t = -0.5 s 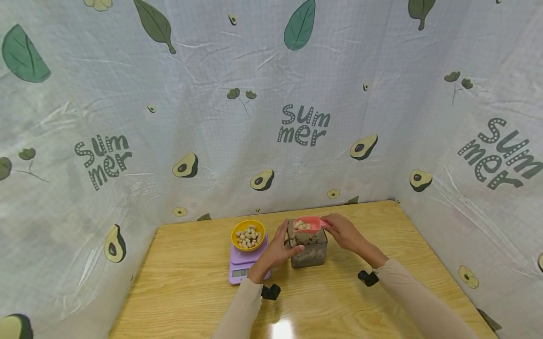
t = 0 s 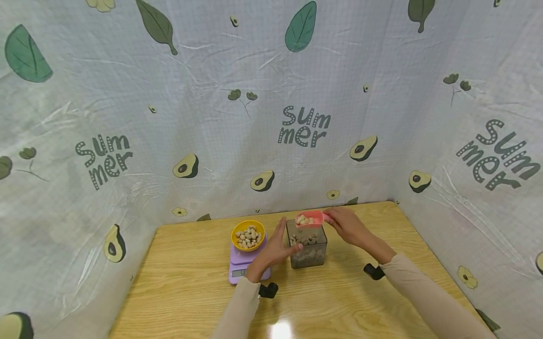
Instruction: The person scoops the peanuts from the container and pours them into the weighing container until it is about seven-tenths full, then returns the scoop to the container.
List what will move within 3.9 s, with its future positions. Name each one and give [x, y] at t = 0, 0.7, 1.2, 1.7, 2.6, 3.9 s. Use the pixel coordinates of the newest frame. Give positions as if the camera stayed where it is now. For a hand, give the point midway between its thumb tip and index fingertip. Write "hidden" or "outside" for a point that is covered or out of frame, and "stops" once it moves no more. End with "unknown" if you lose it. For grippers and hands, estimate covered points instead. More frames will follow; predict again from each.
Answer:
pink plastic scoop: [311, 218] [297, 209] [277, 212] [266, 217] [256, 223] [296, 213]
left hand: [290, 230] [268, 217] [247, 221] [240, 232] [239, 237] [244, 225]
right hand: [319, 218] [307, 209] [286, 210] [272, 215] [259, 216] [304, 213]

